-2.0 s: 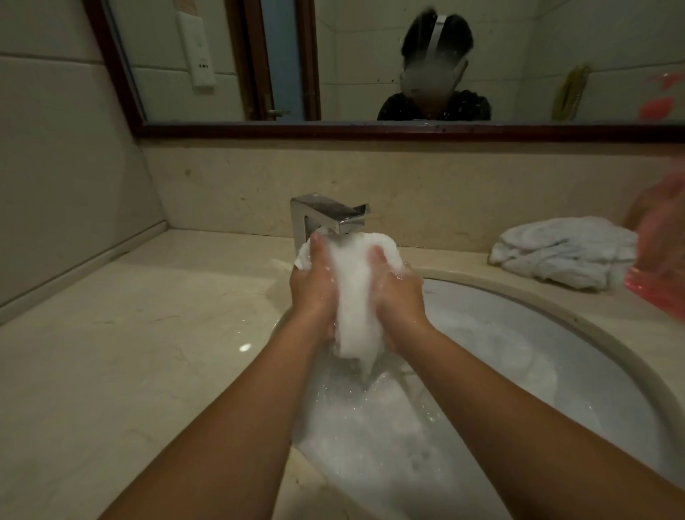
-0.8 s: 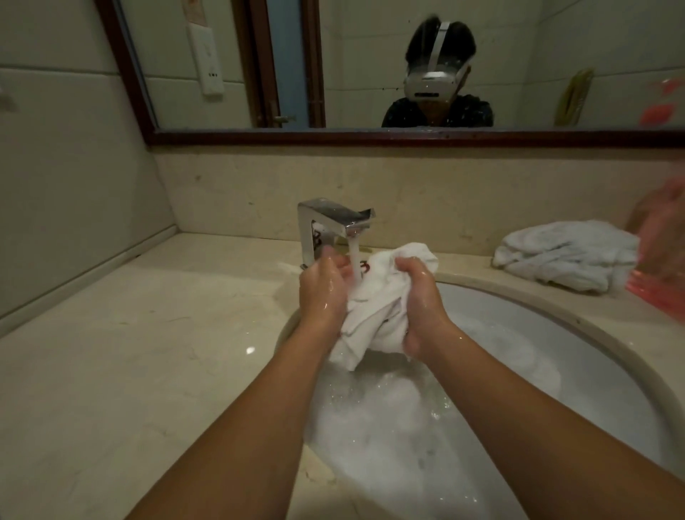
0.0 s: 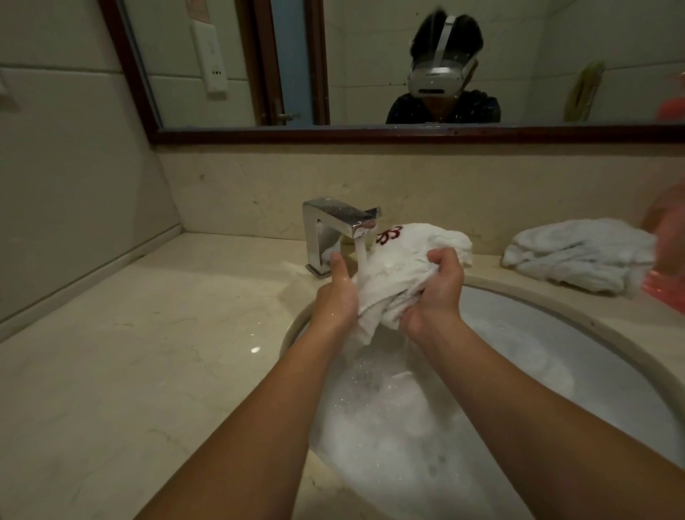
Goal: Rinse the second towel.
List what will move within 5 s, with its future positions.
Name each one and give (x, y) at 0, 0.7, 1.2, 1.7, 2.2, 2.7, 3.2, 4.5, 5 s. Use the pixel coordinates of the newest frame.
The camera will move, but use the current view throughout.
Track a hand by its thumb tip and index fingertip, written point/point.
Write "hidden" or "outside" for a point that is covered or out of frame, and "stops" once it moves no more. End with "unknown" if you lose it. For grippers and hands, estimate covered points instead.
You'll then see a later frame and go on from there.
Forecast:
white towel with red flower emblem: (399, 270) (400, 263) (394, 270) (397, 285) (383, 296) (376, 312) (372, 312) (369, 310) (394, 297)
left hand: (333, 241)/(366, 286) (333, 247)/(366, 258) (339, 247)/(352, 255) (351, 231)/(379, 262) (350, 243)/(360, 272) (336, 232)/(350, 260) (326, 239)/(352, 263) (319, 237)/(366, 266) (349, 235)/(366, 270)
right hand: (420, 252)/(400, 247) (431, 230)/(400, 234) (425, 246)/(394, 244) (439, 244)/(403, 245) (405, 232)/(387, 255) (388, 240)/(379, 259) (371, 244)/(377, 273) (359, 237)/(368, 258) (423, 258)/(410, 262)

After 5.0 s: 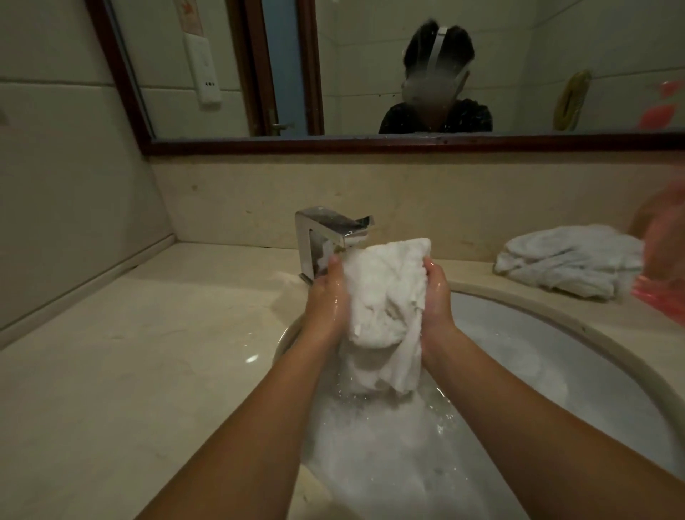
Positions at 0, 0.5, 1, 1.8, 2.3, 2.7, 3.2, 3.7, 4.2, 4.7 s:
white towel with red flower emblem: (386, 306) (370, 308) (362, 303) (366, 302) (359, 303) (376, 277) (385, 292) (388, 276) (394, 273) (388, 268)
left hand: (340, 245)/(358, 279) (323, 240)/(343, 279) (318, 243)/(335, 271) (318, 249)/(333, 278) (338, 241)/(345, 271) (339, 246)/(382, 282) (353, 241)/(363, 268) (350, 240)/(381, 269) (331, 250)/(386, 276) (326, 238)/(365, 263)
right hand: (415, 266)/(401, 271) (399, 238)/(361, 264) (390, 278)/(369, 281) (398, 251)/(383, 265) (372, 265)/(363, 280) (394, 255)/(390, 247) (397, 261)/(375, 273) (390, 256)/(397, 255) (404, 250)/(410, 250) (394, 254)/(406, 245)

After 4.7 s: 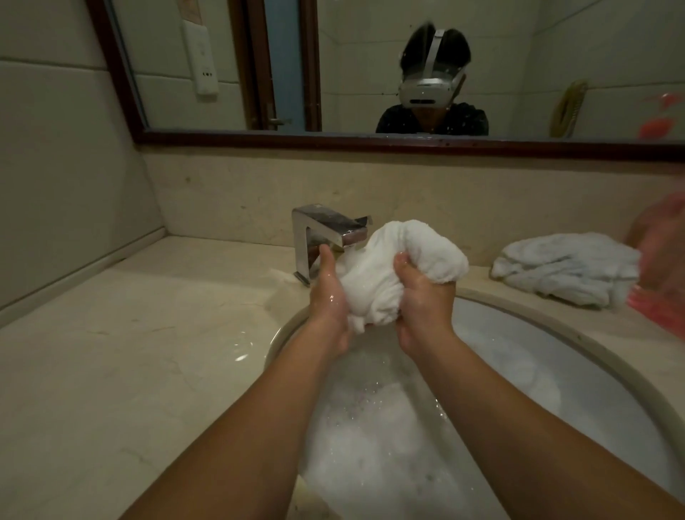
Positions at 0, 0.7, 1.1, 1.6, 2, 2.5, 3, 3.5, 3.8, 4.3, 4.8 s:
white towel with red flower emblem: (385, 270) (388, 285) (369, 304) (358, 307) (350, 310) (354, 310) (353, 310) (353, 312) (351, 310) (374, 319) (368, 307)
left hand: (324, 237)/(362, 264) (314, 247)/(348, 279) (324, 251)/(362, 272) (326, 242)/(325, 261) (307, 246)/(318, 265) (318, 250)/(325, 264) (318, 244)/(335, 262) (313, 247)/(328, 262) (310, 244)/(322, 261) (313, 251)/(345, 273) (313, 258)/(360, 277)
right hand: (392, 256)/(404, 246) (395, 268)/(395, 264) (393, 261)/(373, 269) (390, 250)/(357, 269) (382, 260)/(375, 257) (386, 247)/(375, 270) (368, 239)/(374, 263) (382, 245)/(370, 268) (372, 257)/(381, 255) (407, 257)/(357, 283) (398, 264)/(378, 272)

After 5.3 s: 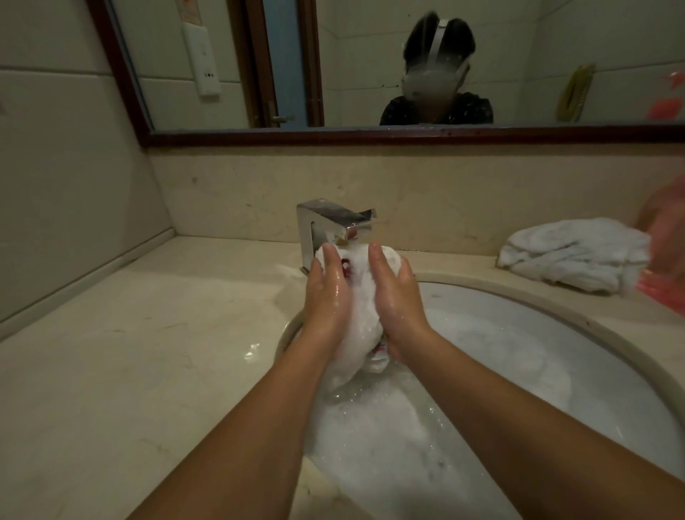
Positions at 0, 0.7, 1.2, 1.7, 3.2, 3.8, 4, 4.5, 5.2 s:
white towel with red flower emblem: (362, 306) (361, 293) (360, 287) (349, 293) (373, 292) (364, 290) (357, 293) (368, 302) (366, 290)
left hand: (325, 240)/(337, 249) (318, 236)/(338, 260) (324, 230)/(349, 260) (296, 255)/(328, 251) (351, 255)/(373, 267) (314, 246)/(356, 258) (299, 252)/(343, 262) (351, 256)/(374, 281) (338, 262)/(358, 264)
right hand: (371, 242)/(366, 252) (361, 243)/(389, 266) (365, 267)/(358, 283) (399, 262)/(342, 287) (390, 248)/(393, 268) (387, 249)/(380, 262) (379, 247)/(377, 272) (382, 253)/(383, 277) (389, 247)/(387, 265)

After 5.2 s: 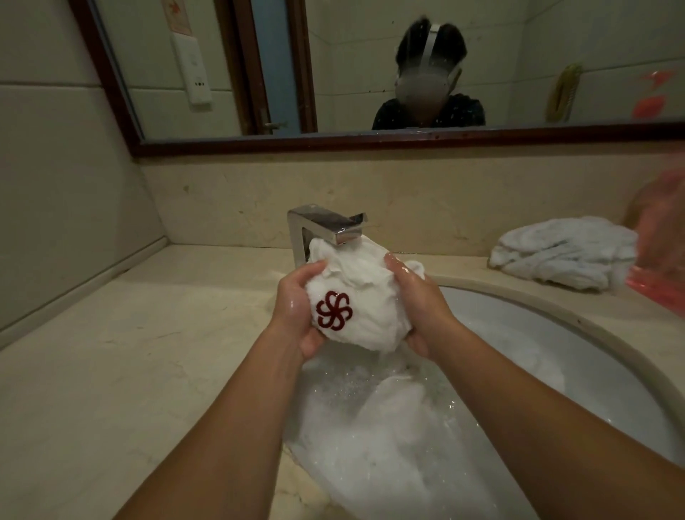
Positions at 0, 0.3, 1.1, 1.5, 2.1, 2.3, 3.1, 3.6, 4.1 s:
left hand: (329, 266)/(350, 268) (327, 265)/(349, 266) (340, 260)/(360, 274) (316, 254)/(347, 271) (339, 249)/(344, 263) (330, 243)/(341, 267) (319, 251)/(332, 268) (363, 256)/(357, 267) (357, 252)/(347, 275)
right hand: (379, 250)/(380, 268) (385, 257)/(382, 264) (392, 258)/(393, 264) (386, 244)/(374, 259) (378, 249)/(376, 266) (380, 247)/(377, 261) (361, 259)/(369, 256) (384, 254)/(395, 249) (378, 248)/(387, 260)

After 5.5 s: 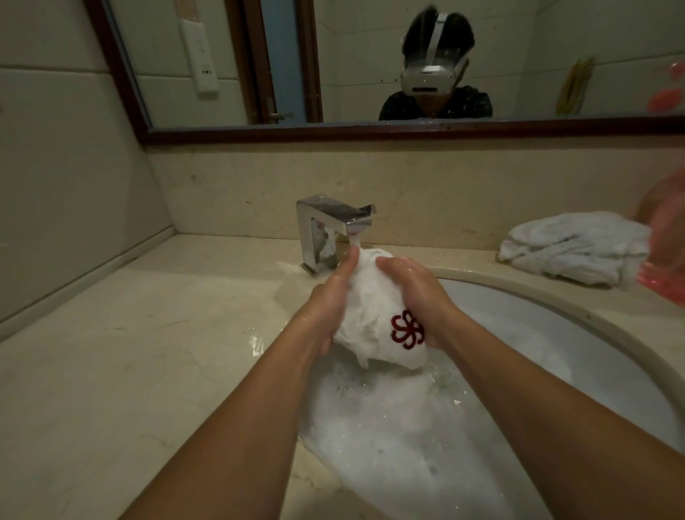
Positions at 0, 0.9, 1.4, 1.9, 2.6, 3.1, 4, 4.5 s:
white towel with red flower emblem: (377, 309) (360, 289) (374, 291) (385, 293) (375, 290) (382, 291) (380, 288) (365, 287)
left hand: (365, 243)/(378, 278) (338, 242)/(341, 256) (354, 242)/(355, 250) (372, 245)/(357, 248) (345, 241)/(350, 263) (388, 252)/(368, 258) (326, 229)/(335, 266) (323, 233)/(328, 250)
right hand: (378, 259)/(372, 265) (389, 254)/(371, 278) (397, 242)/(380, 259) (397, 242)/(388, 272) (394, 242)/(391, 249) (419, 244)/(360, 275) (385, 246)/(364, 254) (387, 247)/(356, 267)

